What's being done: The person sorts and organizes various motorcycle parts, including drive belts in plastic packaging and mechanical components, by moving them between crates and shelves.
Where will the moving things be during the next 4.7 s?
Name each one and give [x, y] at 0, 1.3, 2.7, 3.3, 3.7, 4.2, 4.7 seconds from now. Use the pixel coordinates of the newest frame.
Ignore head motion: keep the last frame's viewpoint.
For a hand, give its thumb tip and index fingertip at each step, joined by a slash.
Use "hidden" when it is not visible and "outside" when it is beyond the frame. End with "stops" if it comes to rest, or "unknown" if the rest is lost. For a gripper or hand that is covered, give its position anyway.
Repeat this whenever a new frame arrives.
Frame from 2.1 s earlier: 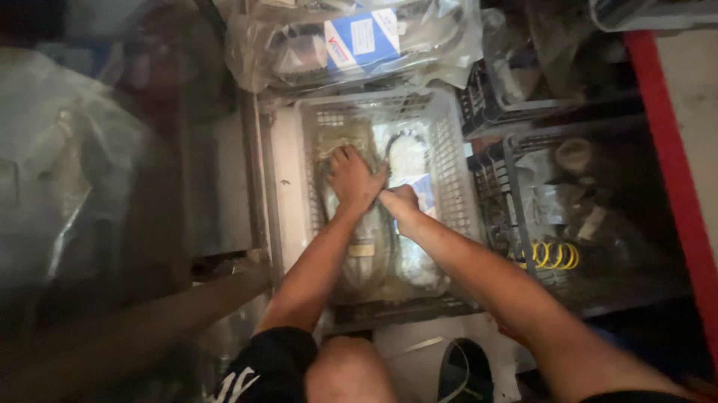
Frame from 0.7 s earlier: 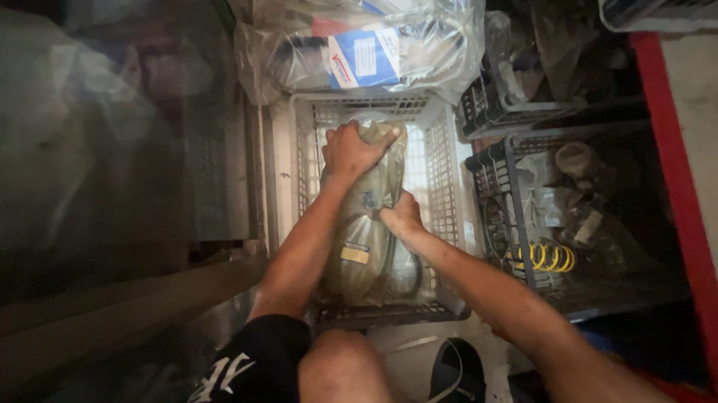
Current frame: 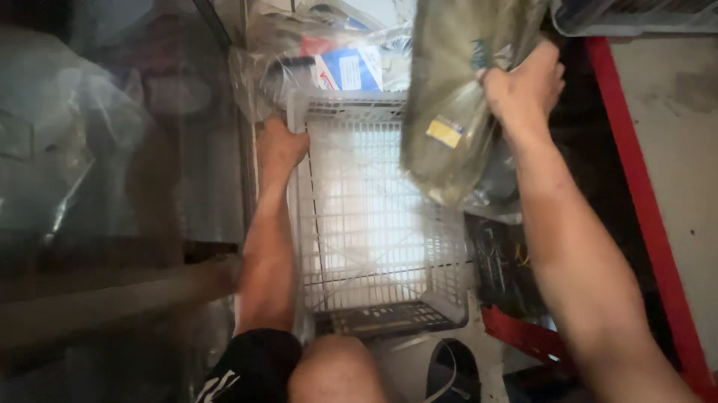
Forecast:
grey plastic crate with cardboard label: [376, 213] outside [511, 247] [580, 321] outside outside outside
bundle of belts in olive-brown bags: [466, 84] [530, 70] [434, 247] [517, 338] [638, 362] stops
left hand: [305, 132]/[284, 121] outside outside outside unknown
right hand: [485, 73]/[528, 42] [530, 22]/outside [489, 228]/[481, 200] [579, 272]/[554, 230] [646, 278]/[614, 221] [694, 317]/[663, 255] outside

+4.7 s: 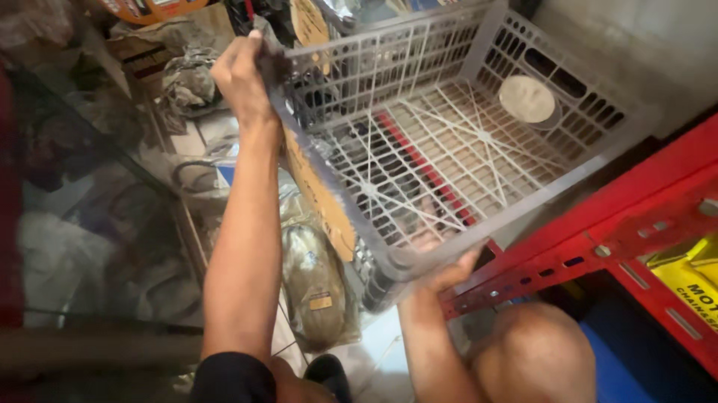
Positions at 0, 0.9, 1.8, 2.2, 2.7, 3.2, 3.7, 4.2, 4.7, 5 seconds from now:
grey plastic crate with cardboard label: [438, 151] [506, 135] [501, 125] [454, 135] stops
bundle of belts in olive-brown bags: [314, 278] [314, 278] [314, 278] [314, 278] [302, 246] [298, 226] [276, 231] [280, 219] [267, 178] [240, 142]
left hand: [251, 30]/[266, 54] [353, 37]/[362, 47] [355, 57]/[342, 54] [302, 71]/[298, 74] [297, 234]/[287, 233] [276, 211]/[273, 211] [285, 213]/[285, 217] [267, 187]/[272, 202] [251, 164]/[269, 166] [238, 116]/[250, 123]
right hand: [488, 238]/[458, 198] [433, 234]/[403, 212] [421, 222]/[405, 215] [360, 216]/[357, 220] [336, 256]/[346, 244] [342, 241]/[344, 234] [292, 258]/[304, 234] [300, 254]/[314, 231] [311, 199]/[314, 185] [284, 186]/[295, 163]

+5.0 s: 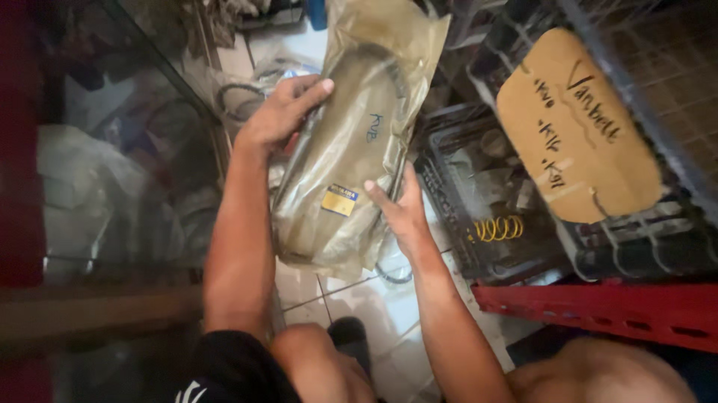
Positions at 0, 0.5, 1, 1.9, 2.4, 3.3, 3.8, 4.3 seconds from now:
bundle of belts in olive-brown bags: [353, 143] outside outside [650, 228] [636, 250] outside stops
V-Power belt in clear bag: [390, 257] [390, 257] [390, 257] [390, 257] [390, 257] [410, 247] [394, 244] [381, 221]
left hand: [329, 88]/[334, 95] [435, 14]/outside outside [683, 194]/[661, 186] [692, 202]/[670, 193] [409, 202]/[396, 205] [410, 225]/[373, 242] [376, 210]/[377, 228]
right hand: [368, 184]/[382, 155] [583, 47]/outside outside outside outside outside [707, 153]/outside [712, 157]/outside

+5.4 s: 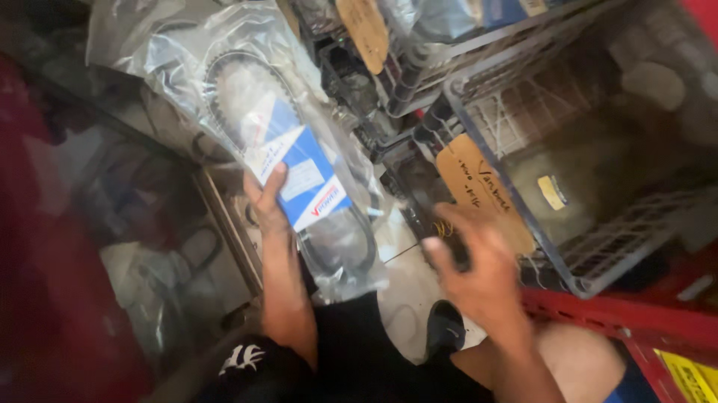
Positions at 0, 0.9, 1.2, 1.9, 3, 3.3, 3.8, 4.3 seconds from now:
V-Power belt in clear bag: [294, 168] [420, 208] [436, 207] [543, 203] [610, 155] [512, 184] [391, 169] [485, 204]
V-Power belt in clear bag: [264, 140] [368, 184] [369, 190] [414, 176] [388, 178] [360, 157] [343, 152] [398, 154]
left hand: [278, 164]/[262, 139] [351, 169]/[368, 152] [370, 179]/[380, 152] [387, 158]/[405, 136] [369, 194]/[388, 172] [354, 200]/[376, 197] [292, 171]/[319, 135] [352, 180]/[379, 141]
right hand: [431, 241]/[442, 210] [458, 239]/[458, 238] [468, 233]/[482, 217] [557, 239]/[563, 211] [541, 200]/[534, 181] [436, 215]/[443, 183] [550, 276]/[597, 254] [527, 256]/[600, 235]

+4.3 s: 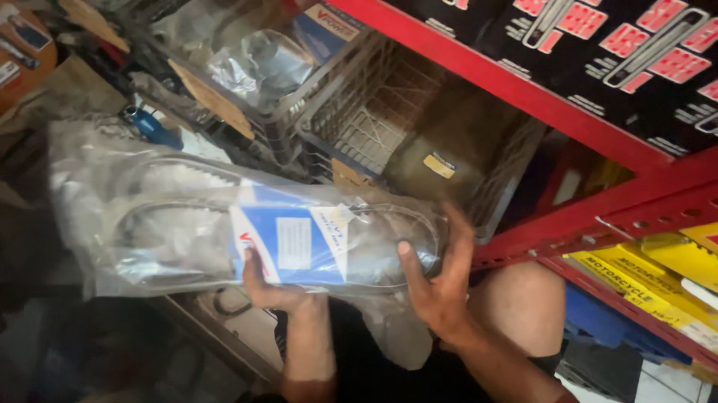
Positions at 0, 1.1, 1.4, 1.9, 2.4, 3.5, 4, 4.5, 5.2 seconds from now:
bundle of belts in olive-brown bags: [454, 140] [454, 140] [454, 140] [454, 140] [454, 140] [453, 149] [452, 157] [443, 133] [443, 133]
V-Power belt in clear bag: [292, 243] [394, 224] [403, 208] [354, 106] [372, 114] [361, 98] stops
V-Power belt in clear bag: [269, 218] [375, 213] [391, 199] [346, 108] [364, 115] hidden hidden hidden hidden
left hand: [250, 253]/[264, 210] [322, 290]/[329, 212] [384, 265]/[389, 199] [406, 50]/[401, 36] [405, 70]/[399, 60] [434, 142]/[446, 118] [441, 148]/[445, 119] [438, 96]/[442, 75] [270, 285]/[253, 268]
right hand: [404, 247]/[441, 207] [467, 159]/[453, 153] [463, 157]/[456, 148] [404, 193]/[419, 162] [402, 200]/[410, 175] [395, 196]/[397, 179] [391, 193]/[394, 178] [389, 195]/[391, 183] [373, 196]/[377, 183]

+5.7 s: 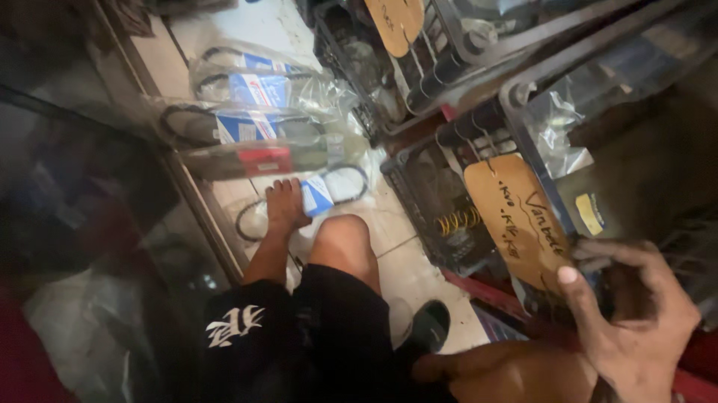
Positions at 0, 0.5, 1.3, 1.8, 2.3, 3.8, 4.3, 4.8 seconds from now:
V-Power belt in clear bag: [305, 199] [296, 175] [352, 162] [543, 150] [539, 76] [574, 64] [587, 67] [572, 49]
left hand: [304, 217]/[292, 186] [286, 170]/[273, 154] [315, 171]/[316, 146] [515, 132]/[505, 103] [625, 37]/[612, 31] [625, 81]/[617, 55] [636, 85]/[640, 43] [633, 70]/[629, 30]
right hand: [565, 264]/[586, 250] [567, 272]/[587, 252] [479, 283]/[504, 239] [502, 273]/[509, 216] [466, 257]/[468, 225] [502, 263]/[499, 237] [449, 282]/[449, 245] [478, 247]/[481, 223]

